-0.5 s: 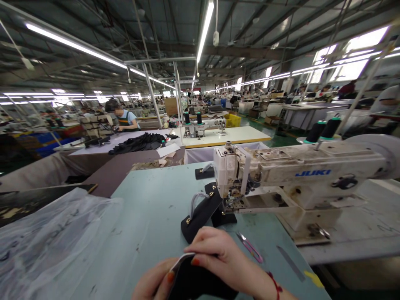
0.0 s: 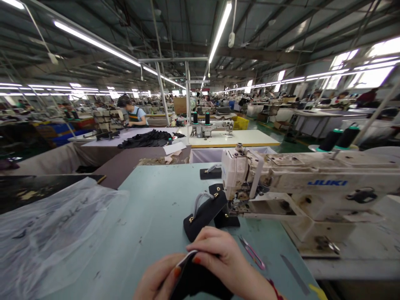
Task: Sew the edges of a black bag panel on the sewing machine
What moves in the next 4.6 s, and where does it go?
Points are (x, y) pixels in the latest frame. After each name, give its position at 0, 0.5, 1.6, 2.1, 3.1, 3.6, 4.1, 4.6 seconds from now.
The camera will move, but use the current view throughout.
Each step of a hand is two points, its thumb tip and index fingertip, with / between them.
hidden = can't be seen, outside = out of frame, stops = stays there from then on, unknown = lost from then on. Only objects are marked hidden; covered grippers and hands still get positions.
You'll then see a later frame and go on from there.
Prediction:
black bag panel with wrapped handle: (197, 281) (191, 279) (199, 281) (192, 283) (182, 268) (178, 258) (174, 249) (203, 266)
right hand: (193, 259)/(182, 254) (192, 251)/(183, 255) (197, 249)/(187, 255) (192, 246)/(189, 253) (178, 244)/(180, 255) unknown

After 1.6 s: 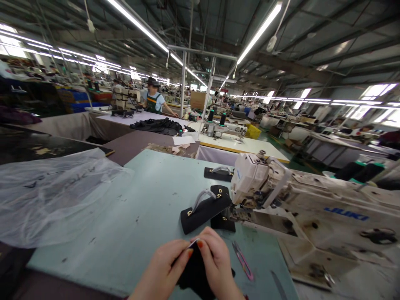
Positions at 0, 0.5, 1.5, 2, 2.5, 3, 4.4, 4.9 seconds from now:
black bag panel with wrapped handle: (196, 272) (187, 271) (179, 255) (179, 245) (179, 235) (199, 259) (204, 235) (209, 211)
left hand: (192, 251)/(198, 256) (184, 240)/(191, 246) unknown
right hand: (199, 241)/(188, 244) (191, 237)/(187, 243) (179, 232)/(178, 243) unknown

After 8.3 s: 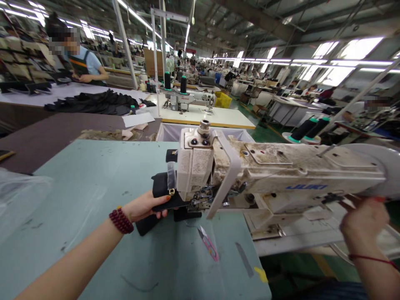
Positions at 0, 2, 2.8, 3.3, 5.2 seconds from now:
black bag panel with wrapped handle: (165, 197) (155, 208) (157, 207) (159, 207) hidden
narrow black panel with handle and gold rings: (168, 208) (168, 208) (168, 208) (163, 185) (182, 141)
pink thread snips: (208, 243) (208, 243) (208, 243) (200, 232) hidden
sewing machine handwheel: hidden (359, 170) (387, 172) stops
left hand: (173, 198)/(175, 204) (168, 214)/(171, 211) unknown

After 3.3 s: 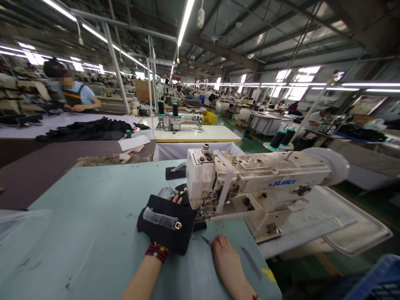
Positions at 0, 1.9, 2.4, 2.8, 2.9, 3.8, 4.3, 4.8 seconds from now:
black bag panel with wrapped handle: (167, 224) hidden (172, 227) (164, 236) (165, 240) (166, 233) stops
narrow black panel with handle and gold rings: (177, 197) (181, 159) hidden hidden hidden hidden hidden hidden
pink thread snips: (209, 242) hidden (228, 235) stops
right hand: (214, 247)/(212, 249) (216, 240)/(213, 235) (189, 228)/(188, 236) (195, 228)/(190, 237) (196, 226)/(192, 238) (198, 217)/(198, 232) (199, 221)/(196, 238) (199, 220)/(198, 237)

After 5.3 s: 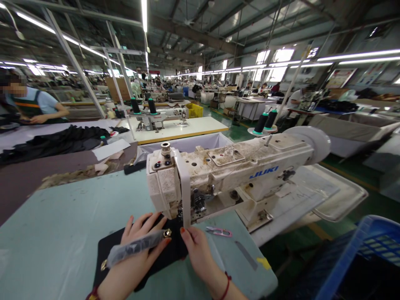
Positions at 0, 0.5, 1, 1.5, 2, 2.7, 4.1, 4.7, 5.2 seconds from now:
black bag panel with wrapped handle: (141, 252) (144, 251) (143, 248) (142, 248) (140, 248) (142, 247) (144, 238) (143, 243) (144, 238)
left hand: (165, 239)/(166, 221) (168, 238)/(167, 221) (166, 235)/(167, 221) (167, 234)/(168, 220) (168, 236)/(168, 221) (168, 229)/(168, 225) (173, 229)/(172, 246) (175, 229)/(177, 243) (175, 224)/(177, 236)
right hand: (181, 227)/(182, 243) (181, 243)/(179, 253) (182, 240)/(184, 259) (183, 241)/(184, 260) (183, 241)/(185, 262) (182, 233)/(186, 254) (183, 226)/(181, 241) (180, 227)/(179, 238) (178, 221)/(177, 234)

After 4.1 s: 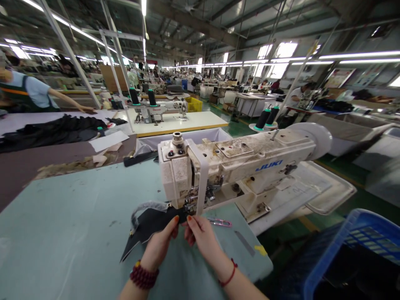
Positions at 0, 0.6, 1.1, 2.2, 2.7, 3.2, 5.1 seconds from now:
black bag panel with wrapped handle: (150, 227) (148, 232) (150, 227) (151, 228) (151, 226) hidden (161, 251)
left hand: (177, 218)/(176, 234) (179, 219)/(181, 232) (179, 215)/(180, 225) (180, 212)/(182, 216) (180, 211)/(182, 218) unknown
right hand: (188, 215)/(185, 230) (185, 217)/(183, 228) (183, 211)/(181, 224) (301, 118)/(308, 123) (324, 140)/(312, 146) (327, 143)/(325, 147) (313, 134)/(311, 138)

